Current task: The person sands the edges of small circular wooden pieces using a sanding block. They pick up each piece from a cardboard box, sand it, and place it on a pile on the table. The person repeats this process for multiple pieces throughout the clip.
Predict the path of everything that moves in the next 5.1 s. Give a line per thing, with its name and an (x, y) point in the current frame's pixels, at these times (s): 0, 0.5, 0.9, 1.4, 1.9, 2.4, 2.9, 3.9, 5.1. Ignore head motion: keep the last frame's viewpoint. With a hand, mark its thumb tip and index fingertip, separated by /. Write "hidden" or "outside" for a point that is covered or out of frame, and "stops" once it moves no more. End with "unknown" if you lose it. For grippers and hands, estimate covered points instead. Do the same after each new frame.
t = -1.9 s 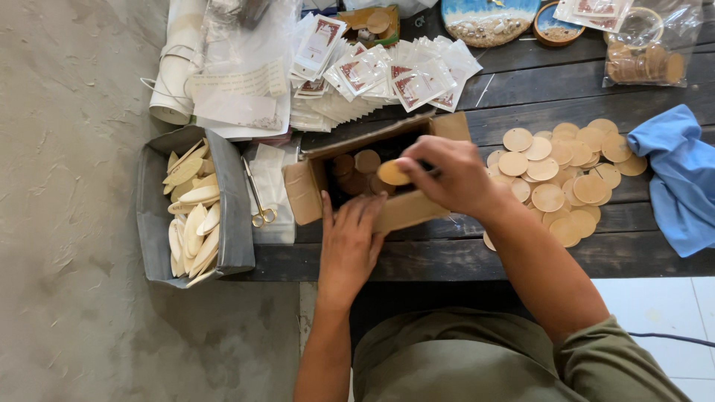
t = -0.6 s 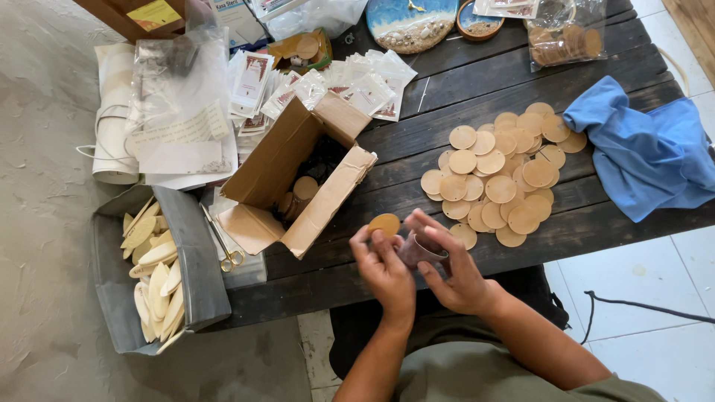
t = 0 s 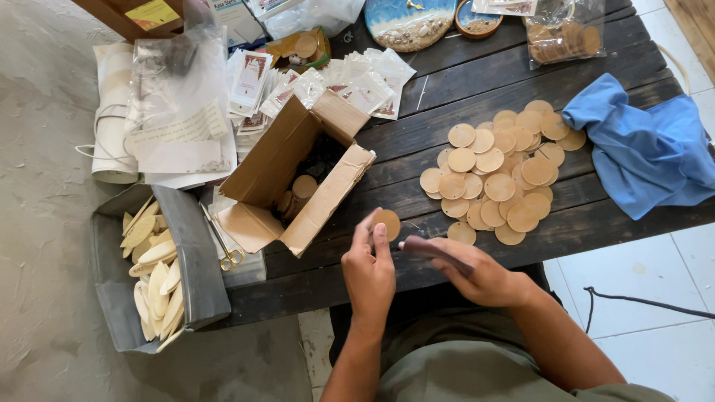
folded sandpaper: (433, 251) (425, 272) (430, 259) (435, 271) (440, 273) (445, 277) (441, 265) (432, 242) (430, 261)
round wooden disc: (384, 226) (398, 238) (400, 239) (403, 242) (406, 242) (412, 242) (411, 247) (411, 250) hidden
left hand: (378, 231)/(379, 213) (386, 240)/(399, 222) (391, 243)/(403, 223) (394, 246)/(405, 227) (397, 245)/(407, 228) (400, 246)/(411, 227) (403, 250)/(418, 231) (391, 247)/(401, 229) (420, 259)/(404, 229)
right hand: (431, 261)/(413, 245) (422, 275)/(400, 266) (433, 266)/(410, 256) (436, 276)/(412, 269) (440, 281)/(416, 274) (444, 285)/(421, 274) (431, 268)/(420, 262) (439, 273)/(423, 253) (462, 302)/(419, 227)

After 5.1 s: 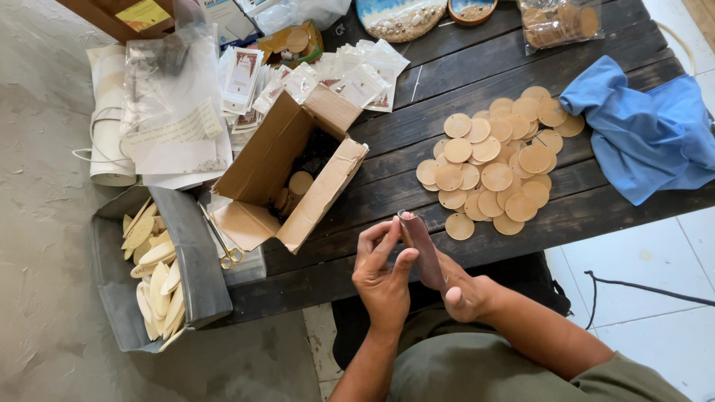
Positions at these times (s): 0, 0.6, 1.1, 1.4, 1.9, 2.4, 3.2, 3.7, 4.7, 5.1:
folded sandpaper: (423, 252) (420, 241) (412, 232) (406, 233) (405, 219) (406, 216) (396, 228) (409, 216) (399, 233) (426, 205)
left hand: (413, 251)/(397, 222) (415, 249)/(397, 218) (419, 250)/(404, 222) (406, 246)/(399, 222) (402, 246)/(398, 220) (399, 248)/(400, 221) (386, 247)/(391, 228) (387, 244)/(394, 225) (383, 250)/(388, 232) (379, 245)/(385, 230)
right hand: (455, 294)/(412, 219) (428, 283)/(406, 222) (433, 266)/(397, 215) (426, 262)/(386, 222) (423, 246)/(389, 204) (416, 245)/(391, 205) (416, 257)/(382, 224) (422, 250)/(397, 214) (417, 264)/(391, 229) (440, 224)/(409, 189)

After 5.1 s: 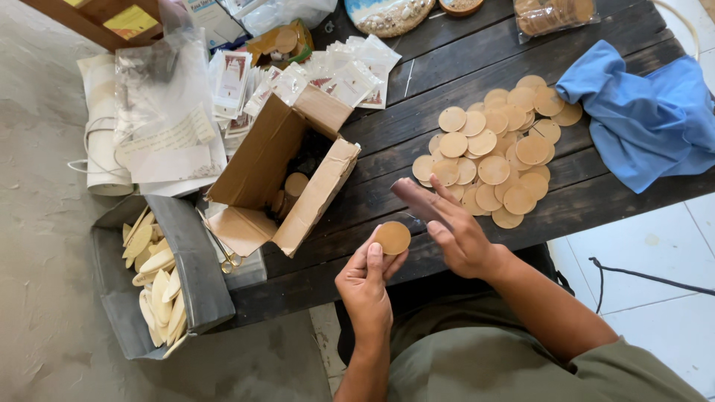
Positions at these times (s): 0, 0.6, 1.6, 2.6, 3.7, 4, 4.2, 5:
folded sandpaper: (419, 203) (424, 216) (418, 231) (405, 244) (388, 233) (390, 230) (390, 233) (402, 223)
left hand: (375, 245)/(381, 229) (376, 243)/(374, 225) (374, 243)/(382, 224) (398, 257)/(388, 229) (385, 246)/(389, 222) (388, 247)/(387, 223) (391, 249)/(388, 225) (382, 251)/(384, 226)
right hand: (433, 223)/(402, 188) (435, 235)/(406, 200) (433, 253)/(397, 218) (426, 269)/(387, 235) (418, 258)/(372, 230) (419, 254)/(372, 230) (419, 257)/(371, 233) (427, 257)/(387, 229)

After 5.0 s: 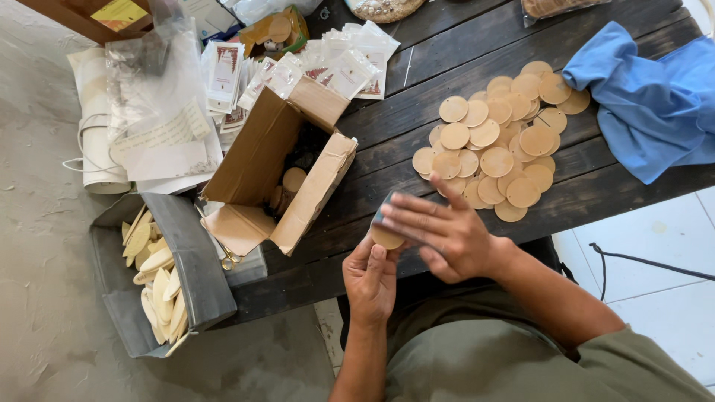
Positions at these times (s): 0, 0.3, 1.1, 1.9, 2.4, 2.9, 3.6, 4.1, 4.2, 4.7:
open cardboard box: (283, 166) (283, 166) (283, 166) (283, 166) (302, 204) (309, 211) (285, 208) (308, 219) (308, 217) (310, 223)
folded sandpaper: (397, 220) (402, 204) (502, 176) (489, 181) (342, 195) (341, 197) (323, 172) (358, 189) stops
round wooden disc: (388, 233) (392, 224) (425, 203) hidden hidden hidden hidden hidden hidden hidden
round wooden disc: hidden hidden hidden hidden hidden hidden (293, 195) (306, 237) (312, 231) (318, 205)
left hand: (379, 247)/(381, 221) (379, 239)/(384, 220) (422, 199)/(424, 183) (326, 197)/(287, 179) (328, 238)/(320, 227) (296, 186)/(292, 178) (285, 200)/(286, 197) (299, 245)/(299, 244) (303, 237)/(304, 238) (309, 207)/(327, 215)
right hand: (423, 254)/(382, 227) (424, 231)/(387, 198) (508, 183)/(477, 154) (510, 199)/(470, 160) (353, 212)/(339, 192) (346, 208)/(340, 194) (336, 186)/(327, 178) (377, 200)/(366, 202) (376, 201)/(367, 202) (381, 196)/(370, 198)

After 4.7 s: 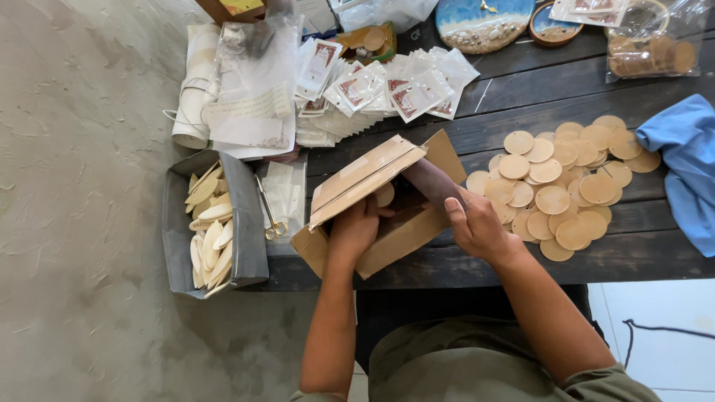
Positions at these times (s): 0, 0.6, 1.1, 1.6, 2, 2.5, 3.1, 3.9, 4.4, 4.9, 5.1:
open cardboard box: (380, 205) (379, 205) (372, 197) (370, 180) (373, 171) stops
folded sandpaper: (433, 185) (431, 186) (423, 182) (422, 174) (458, 208) (476, 224) (483, 227) (489, 232) stops
round wooden disc: (383, 195) (378, 214) (363, 223) (346, 192) (416, 209) (436, 211) (460, 214) (468, 225) (473, 233) (479, 234) (483, 235)
left hand: (377, 194)/(387, 207) (382, 191)/(380, 191) (350, 225)/(358, 231) (338, 193)/(336, 193) (403, 220)/(408, 185) (462, 236)/(450, 199) (466, 233)/(444, 199) (475, 239)/(470, 206) (468, 246)/(471, 214) (478, 245)/(473, 216) (480, 247)/(477, 216)
right hand: (452, 198)/(437, 199) (448, 197)/(434, 202) (439, 195)/(426, 198) (439, 191)/(426, 188) (470, 254)/(459, 202) (485, 257)/(460, 206) (500, 258)/(467, 202) (494, 265)/(484, 210) (503, 257)/(476, 202) (505, 252)/(477, 201) (503, 255)/(488, 202)

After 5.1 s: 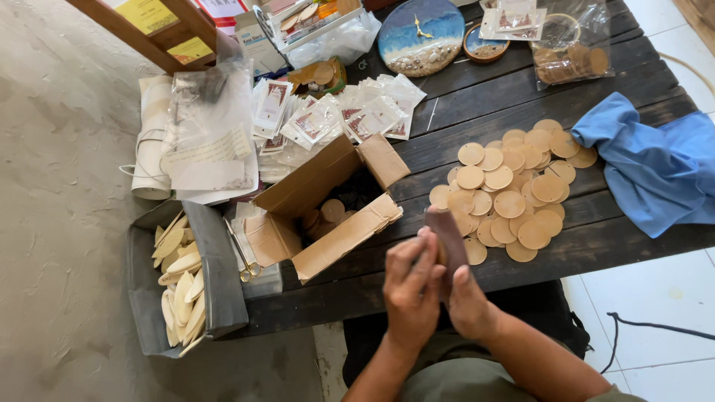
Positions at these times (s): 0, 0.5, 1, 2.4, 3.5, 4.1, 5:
folded sandpaper: (449, 246) (444, 252) (421, 229) (434, 261) (428, 261) (429, 233) (436, 255)
round wooden disc: (440, 255) (433, 254) (409, 234) hidden hidden (411, 257) (419, 263)
left hand: (439, 266)/(431, 238) (434, 268)/(426, 238) (410, 250)/(406, 225) (412, 251)/(412, 228) (417, 262)/(430, 247) (419, 261)/(412, 231) (404, 255)/(433, 263)
right hand: (462, 271)/(443, 220) (452, 284)/(431, 233) (411, 245)/(406, 210) (444, 290)/(414, 239) (442, 301)/(413, 245) (427, 263)/(420, 216) (451, 279)/(432, 264)

